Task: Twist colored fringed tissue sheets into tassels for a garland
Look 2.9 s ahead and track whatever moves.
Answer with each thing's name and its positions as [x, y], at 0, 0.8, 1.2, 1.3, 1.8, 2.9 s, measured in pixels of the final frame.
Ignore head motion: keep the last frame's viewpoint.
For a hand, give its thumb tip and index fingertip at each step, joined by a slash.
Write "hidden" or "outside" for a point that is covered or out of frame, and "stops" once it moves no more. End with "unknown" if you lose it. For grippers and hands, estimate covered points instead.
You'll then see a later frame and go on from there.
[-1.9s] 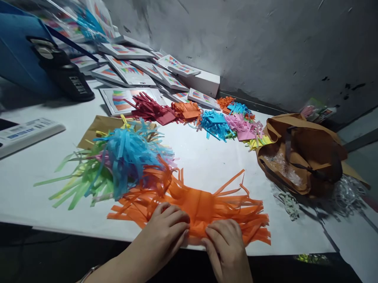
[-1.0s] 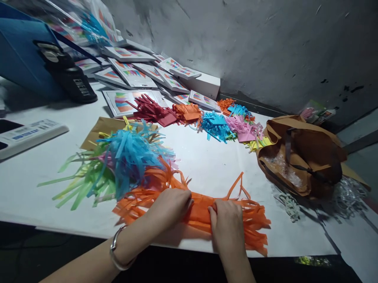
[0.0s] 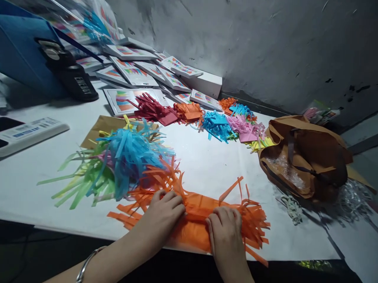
left hand: [183, 208]/[183, 216] [186, 209]/[193, 209] [186, 204]/[187, 206] [187, 207]/[187, 208] [188, 213]/[185, 218] [191, 215]/[188, 220]
right hand: [212, 218]/[207, 223] [206, 217]/[200, 208] [211, 215]/[211, 210] [208, 215]/[206, 207] [209, 229]/[199, 222] [202, 223]/[196, 227]

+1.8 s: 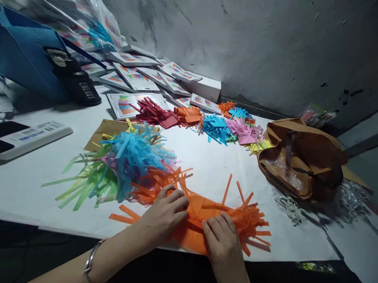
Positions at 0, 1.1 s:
right hand: [209, 229]/[200, 222] [203, 224]/[197, 228]

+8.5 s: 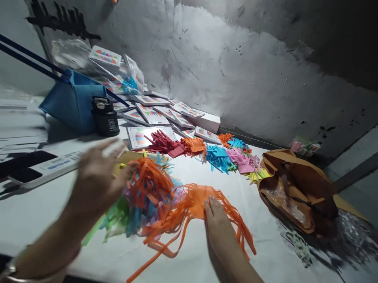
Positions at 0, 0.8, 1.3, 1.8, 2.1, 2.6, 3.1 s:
orange fringed tissue sheet: [198, 201] [207, 246] [205, 241] [204, 253] [204, 251] [201, 253] [203, 257]
left hand: [142, 167]/[145, 158] [193, 237]/[190, 251] [194, 231]/[192, 238] [193, 248]/[194, 260] [189, 236]/[187, 244] [197, 249]/[196, 261] [187, 246]/[190, 254]
right hand: [214, 218]/[206, 203] [221, 249]/[216, 256] [214, 252]/[207, 252] [220, 262]/[213, 268] [223, 249]/[218, 250] [208, 260]/[203, 264] [220, 249]/[217, 259]

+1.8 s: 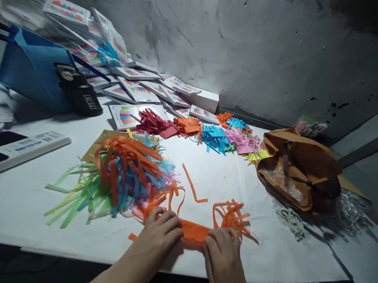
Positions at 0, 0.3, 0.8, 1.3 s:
left hand: [181, 228]/[183, 239] [180, 216]/[177, 224] [186, 228]/[185, 240] [176, 226]/[179, 233]
right hand: [209, 240]/[202, 246] [214, 228]/[209, 229] [197, 239]/[192, 242] [211, 228]/[208, 236]

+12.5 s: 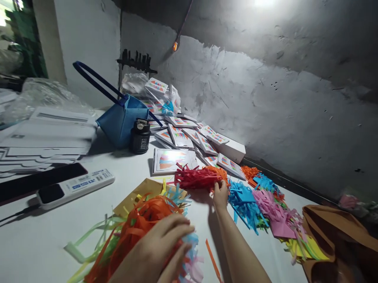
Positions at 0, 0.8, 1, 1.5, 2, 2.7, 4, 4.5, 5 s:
red fringed tissue sheet: [204, 178] [218, 184] [225, 185] [253, 219] outside hidden outside outside outside
stack of red fringed tissue: [188, 177] [198, 175] [200, 163] [203, 166] [206, 174] stops
right hand: [213, 180]/[214, 180] [230, 185]/[231, 184] [244, 192]/[245, 191] [274, 216]/[271, 215] outside unknown

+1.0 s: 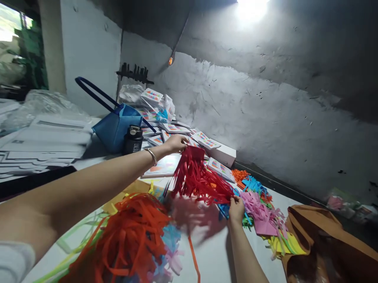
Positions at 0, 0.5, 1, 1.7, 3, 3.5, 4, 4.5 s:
red fringed tissue sheet: [213, 187] [233, 216] [241, 273] outside outside outside outside outside
stack of red fringed tissue: [190, 167] [193, 170] [196, 177] stops
left hand: [191, 147]/[189, 145] [215, 182]/[219, 167] [236, 258]/[232, 258] outside outside outside outside outside
right hand: [230, 193]/[232, 193] [251, 212]/[250, 212] [262, 279]/[254, 279] outside outside outside outside outside

